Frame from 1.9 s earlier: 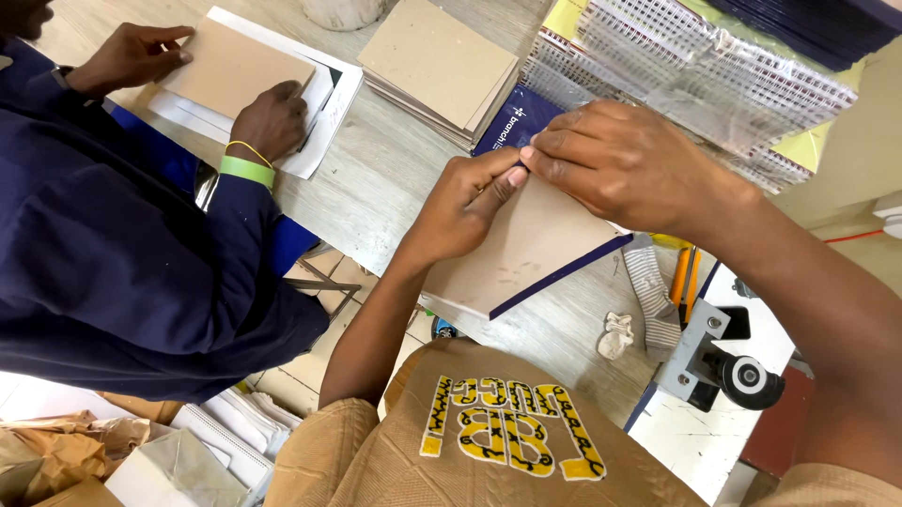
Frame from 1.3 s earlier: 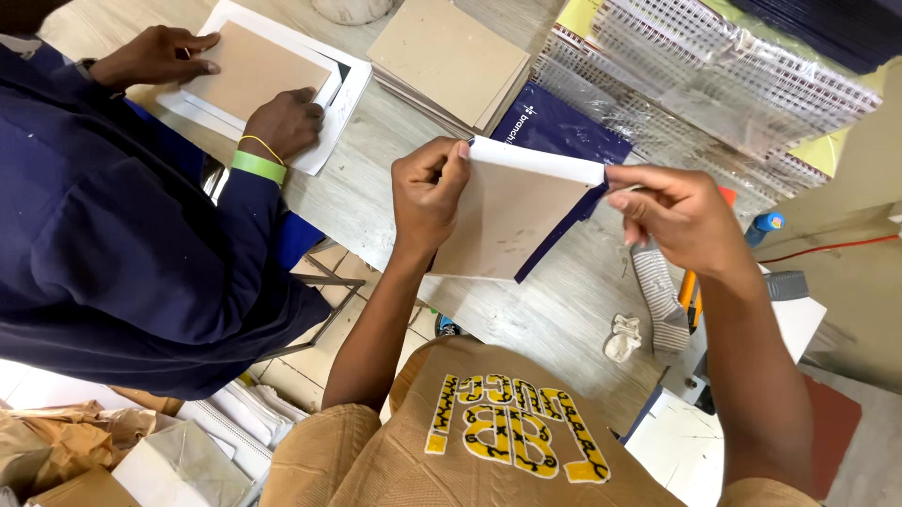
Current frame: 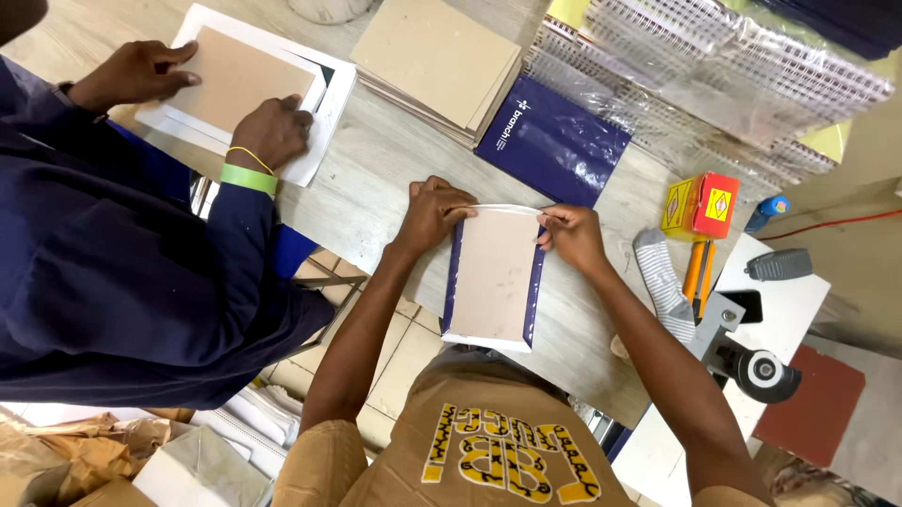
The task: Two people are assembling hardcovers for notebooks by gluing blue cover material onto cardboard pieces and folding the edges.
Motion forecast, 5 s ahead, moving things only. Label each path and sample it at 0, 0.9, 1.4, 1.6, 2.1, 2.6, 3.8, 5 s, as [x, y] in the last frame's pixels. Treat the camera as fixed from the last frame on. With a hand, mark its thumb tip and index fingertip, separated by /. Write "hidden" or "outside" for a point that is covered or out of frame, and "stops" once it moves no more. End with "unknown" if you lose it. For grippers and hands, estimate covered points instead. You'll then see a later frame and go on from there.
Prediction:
cardboard cover with blue folded edges: [495, 276] [496, 286] [486, 284] [484, 279] [473, 280] stops
small crumpled white rag: [619, 346] [619, 346] [633, 327] [559, 247] [503, 234] [533, 252] hidden [548, 247]
left hand: [475, 212]/[477, 206] [516, 249]/[510, 226] [530, 264]/[523, 241] [526, 260]/[519, 240] [518, 255]/[508, 248] [515, 265]/[482, 221] [494, 254]/[474, 232] [495, 250]/[473, 229]
right hand: [540, 219]/[535, 213] [530, 255]/[533, 241] [615, 336]/[624, 320] [553, 250]/[559, 235] [501, 230]/[505, 235] [532, 253]/[533, 250] [466, 216]/[470, 216] [543, 237]/[545, 244]

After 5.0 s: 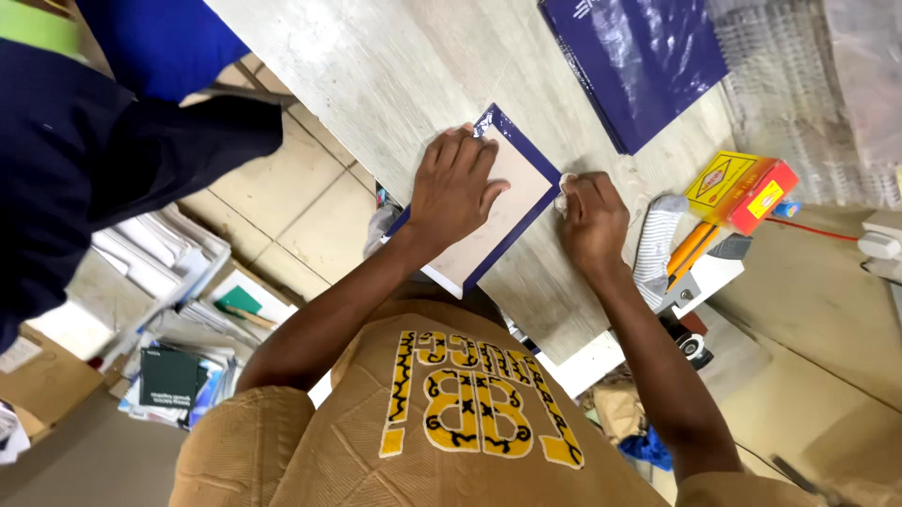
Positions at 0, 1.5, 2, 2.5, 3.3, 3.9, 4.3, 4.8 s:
cardboard cover with blue folded edges: [476, 201] [609, 260] [665, 245] [635, 155] [606, 317] [608, 311] [617, 305] [622, 306]
small crumpled white rag: [564, 192] hidden [608, 264] stops
left hand: [510, 182]/[493, 143] [515, 222]/[533, 236] [527, 208]/[522, 237] [545, 336]/[541, 328] [640, 247]/[643, 226] [642, 245]/[626, 266] [657, 249]/[640, 265] [692, 254]/[662, 282]
right hand: [568, 182]/[565, 191] [723, 139]/[680, 194] [840, 311]/[806, 223] [727, 201]/[695, 199] [660, 250]/[644, 242] [655, 254]/[635, 247] [658, 248]/[639, 242] [666, 237]/[657, 231]

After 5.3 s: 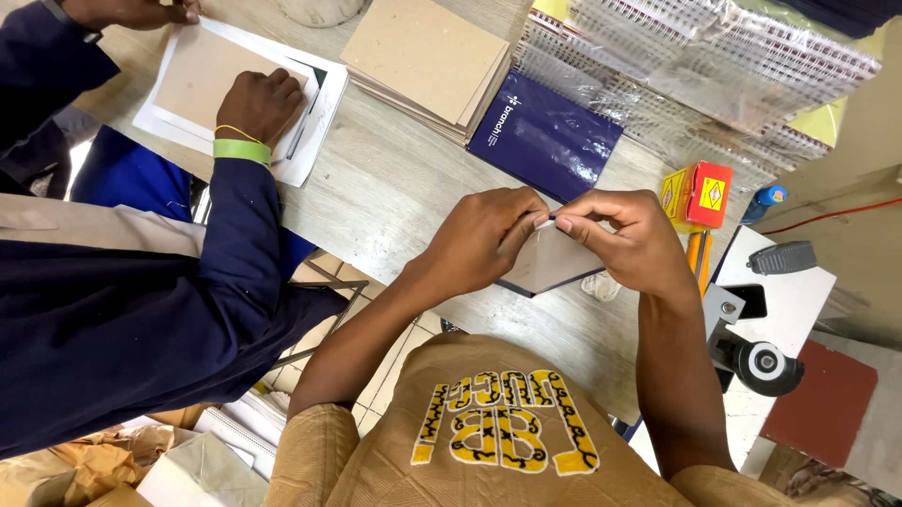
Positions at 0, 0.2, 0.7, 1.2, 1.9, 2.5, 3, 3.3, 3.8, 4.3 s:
cardboard cover with blue folded edges: [547, 256] [547, 253] [508, 256] [504, 263] [506, 261] [502, 279] [495, 296] [496, 289] [494, 287] [490, 283]
small crumpled white rag: [602, 286] [602, 286] [602, 286] [602, 286] [602, 286] [602, 286] [602, 286] [602, 286] [602, 286] [498, 209]
left hand: [540, 210]/[539, 224] [485, 219]/[477, 173] [465, 215]/[475, 230] [505, 225]/[497, 250] [467, 193]/[477, 229] [462, 202]/[475, 233] [494, 265]/[472, 233] [504, 269]/[483, 251] [505, 261]/[512, 241] [498, 258]/[506, 237]
right hand: [557, 219]/[552, 221] [599, 196]/[598, 194] [589, 196]/[584, 206] [500, 222]/[512, 226] [539, 194]/[530, 146] [558, 231]/[551, 219] [527, 251]/[531, 246] [524, 253]/[525, 236] [523, 256]/[522, 240] [497, 214]/[506, 210]

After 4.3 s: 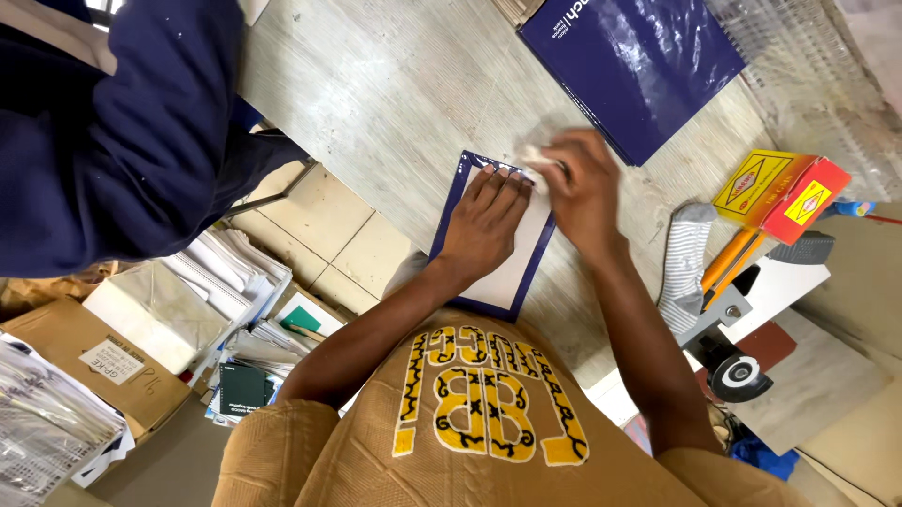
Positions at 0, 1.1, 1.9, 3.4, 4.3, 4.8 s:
cardboard cover with blue folded edges: [493, 237] [489, 245] [473, 242] [489, 259] stops
small crumpled white rag: [536, 158] [543, 207] [493, 179] [626, 227] stops
left hand: [513, 207]/[530, 184] [511, 219]/[517, 186] [475, 199]/[480, 179] [507, 191]/[488, 175] [524, 190]/[491, 187] [510, 187]/[480, 189]
right hand: [531, 156]/[543, 153] [540, 207]/[549, 207] [490, 170]/[497, 177] [575, 214]/[598, 200] [556, 176]/[543, 210] [565, 179]/[548, 211]

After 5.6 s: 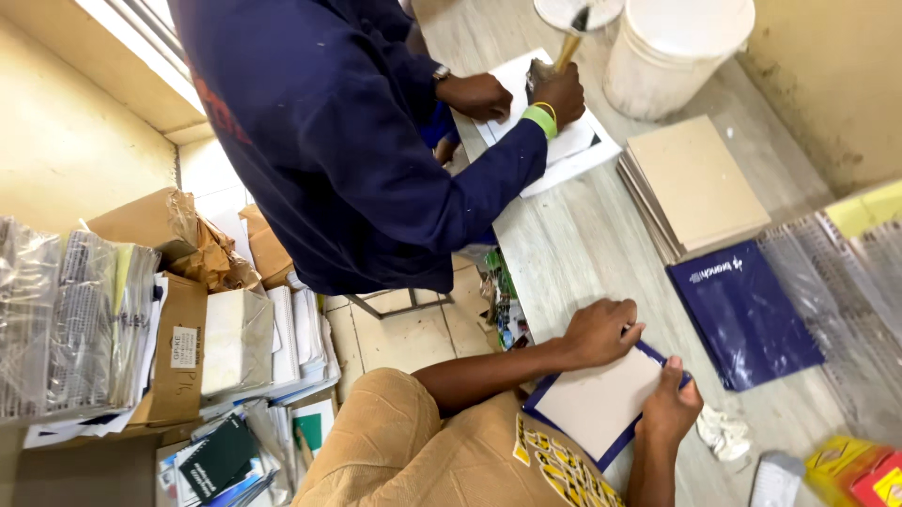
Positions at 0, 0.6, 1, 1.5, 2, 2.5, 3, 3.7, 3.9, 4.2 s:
cardboard cover with blue folded edges: [603, 394] [601, 399] [596, 415] [646, 420] [670, 408] [686, 412] [667, 395] [635, 413] [628, 416] [624, 416]
left hand: [641, 327]/[628, 327] [639, 336]/[613, 336] [652, 353]/[618, 345] [665, 370]/[618, 369] [669, 334]/[634, 351] [668, 361]/[701, 354] [669, 301]/[674, 346] [647, 328]/[614, 355] [641, 329]/[608, 357] [642, 324]/[603, 355]
right hand: [677, 360]/[664, 389] [673, 358]/[656, 373] [673, 364]/[665, 404] [765, 394]/[734, 444] [786, 396]/[760, 430] [803, 394]/[761, 427] [793, 390]/[726, 396] [669, 366]/[677, 400] [653, 370]/[668, 403] [642, 369]/[657, 400]

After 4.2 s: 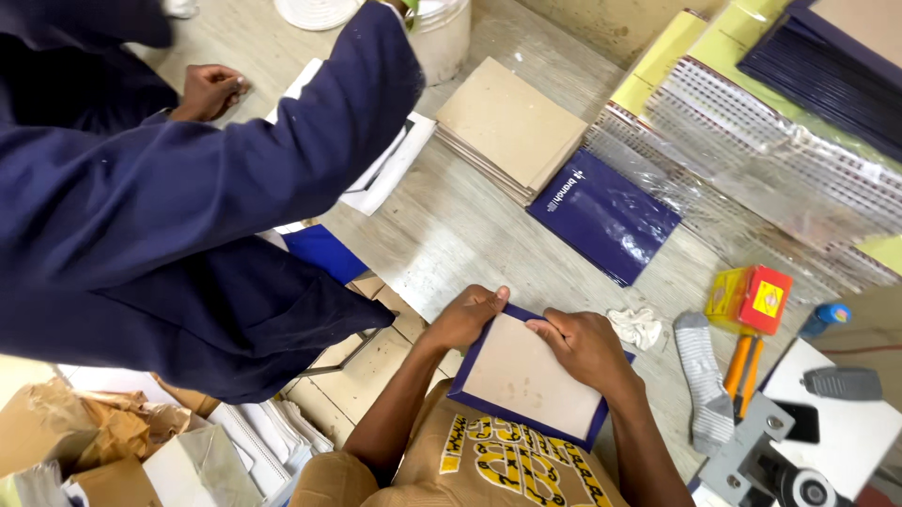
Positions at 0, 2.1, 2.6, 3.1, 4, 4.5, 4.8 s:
cardboard cover with blue folded edges: [536, 376] [531, 360] [545, 347] [554, 346] [590, 267] [612, 219] [614, 208]
left hand: [509, 285]/[492, 332] [492, 368]/[484, 388] [508, 364]/[517, 365] [490, 366]/[506, 347] [519, 260]/[532, 266] [538, 234]/[537, 216] [540, 227]/[534, 208]

